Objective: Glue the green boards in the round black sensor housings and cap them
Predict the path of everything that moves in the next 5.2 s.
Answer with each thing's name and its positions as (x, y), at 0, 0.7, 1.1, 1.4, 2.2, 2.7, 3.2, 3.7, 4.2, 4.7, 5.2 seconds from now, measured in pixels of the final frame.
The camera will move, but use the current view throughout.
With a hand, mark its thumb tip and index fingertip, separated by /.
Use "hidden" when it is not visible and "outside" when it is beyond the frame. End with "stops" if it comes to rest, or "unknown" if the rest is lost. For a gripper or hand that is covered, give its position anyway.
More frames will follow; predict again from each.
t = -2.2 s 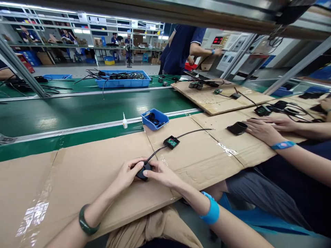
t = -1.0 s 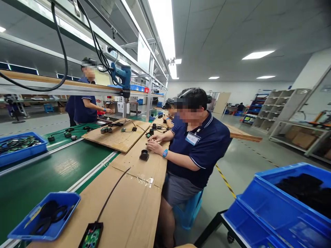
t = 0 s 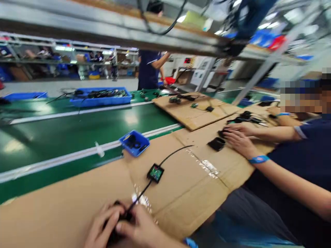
round black sensor housing with cable and driver box: (118, 222) outside (91, 237) outside hidden (9, 241) (9, 241) (9, 241) (9, 241) (9, 241) hidden
round black sensor housing with cable and driver box: hidden hidden hidden (214, 155) (214, 155) (214, 155) (177, 139) (104, 221) outside outside (80, 244)
small white glue bottle: (99, 150) (99, 150) (99, 150) (99, 150) (99, 150) (99, 150) (99, 150) (99, 150) (99, 150) (99, 150) (109, 173)
left hand: (119, 213)/(122, 211) (117, 208)/(128, 209) (119, 219)/(127, 213) (112, 211)/(119, 204) outside unknown
right hand: (118, 217)/(114, 212) (113, 229)/(112, 219) (110, 229)/(108, 216) (148, 182)/(146, 184) (51, 208)/(52, 214) (156, 135)/(157, 133) (175, 139)/(176, 135) (131, 225)/(122, 191) (165, 195)/(163, 178) (103, 164)/(104, 153) (104, 174)/(105, 164)

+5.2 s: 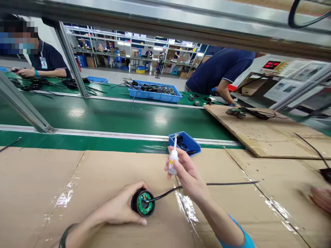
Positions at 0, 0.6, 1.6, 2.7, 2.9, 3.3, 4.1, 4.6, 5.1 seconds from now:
small white glue bottle: (173, 160) (181, 206) (167, 207) (164, 206) (163, 211) (165, 213) (165, 207) (166, 203) (162, 206)
left hand: (147, 229)/(148, 197) (142, 211)/(151, 190) (135, 206)/(149, 194) (133, 205)/(148, 193) (133, 206)/(148, 193) (133, 207)/(149, 193) (143, 217)/(149, 193) (152, 231)/(151, 196) (152, 233)/(150, 197)
right hand: (173, 158)/(168, 150) (184, 204)/(181, 195) (162, 209)/(161, 201) (159, 207)/(156, 199) (157, 211)/(156, 202) (158, 213)/(157, 203) unknown

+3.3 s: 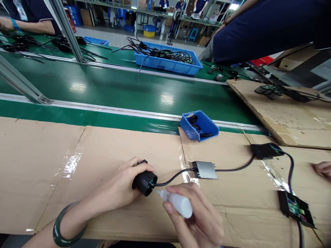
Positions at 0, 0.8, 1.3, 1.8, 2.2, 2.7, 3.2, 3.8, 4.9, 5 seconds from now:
round black sensor housing with cable and driver box: (145, 181) (146, 180) (151, 182) (150, 183) (151, 183) (146, 170) (142, 164) (143, 165) (157, 172) (155, 169)
small white glue bottle: (177, 203) (178, 197) (179, 193) (174, 195) (176, 194) (204, 157) (156, 113) stops
left hand: (138, 186)/(155, 175) (149, 197)/(155, 175) (158, 212)/(157, 177) (159, 215)/(157, 178) (158, 215)/(157, 177) (152, 185)/(151, 164) (141, 175)/(147, 152) (141, 175)/(148, 153) (190, 119)/(193, 119) (198, 115)/(199, 114)

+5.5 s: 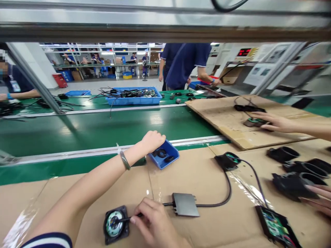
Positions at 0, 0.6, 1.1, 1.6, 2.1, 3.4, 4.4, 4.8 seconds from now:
round black sensor housing with cable and driver box: (116, 225) (114, 228) (113, 227) (113, 225) (114, 223) (115, 243) outside outside
round black cap: hidden (88, 198) (88, 200) (109, 224) (112, 222) (114, 244) outside outside
left hand: (159, 140)/(159, 141) (71, 204)/(83, 199) (91, 203)/(94, 192) (100, 237)/(113, 228) (102, 236)/(117, 232) outside/(114, 246) (118, 243)/(125, 221) (120, 243)/(128, 238)
right hand: (134, 220)/(135, 221) (134, 215)/(134, 220) (131, 213)/(135, 220) (132, 214)/(136, 221) (132, 214)/(136, 221) (121, 243)/(122, 220) outside/(124, 231) outside/(122, 236)

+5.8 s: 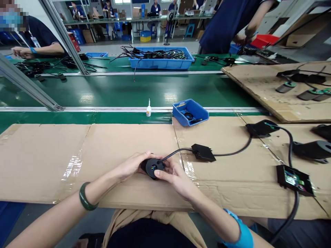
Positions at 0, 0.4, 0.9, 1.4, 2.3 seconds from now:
left hand: (153, 152)/(162, 159) (158, 161)/(161, 164) (158, 165)/(162, 169) (155, 162)/(161, 169) (158, 159)/(161, 165)
right hand: (154, 172)/(155, 158) (153, 172)/(154, 161) (157, 172)/(156, 165) (156, 172)/(156, 165) (157, 167)/(155, 161)

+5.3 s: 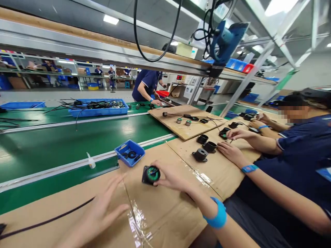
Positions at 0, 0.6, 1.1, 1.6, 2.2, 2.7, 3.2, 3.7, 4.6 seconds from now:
round black sensor housing with cable and driver box: (151, 175) (112, 217) (103, 224) (89, 233) (68, 234) (82, 238) (86, 231) (88, 228) (89, 225)
small white glue bottle: (91, 162) (91, 162) (91, 162) (91, 162) (100, 165) (139, 223) (144, 222) (134, 220) (117, 229)
right hand: (154, 184)/(149, 169) (159, 225)/(164, 199) unknown

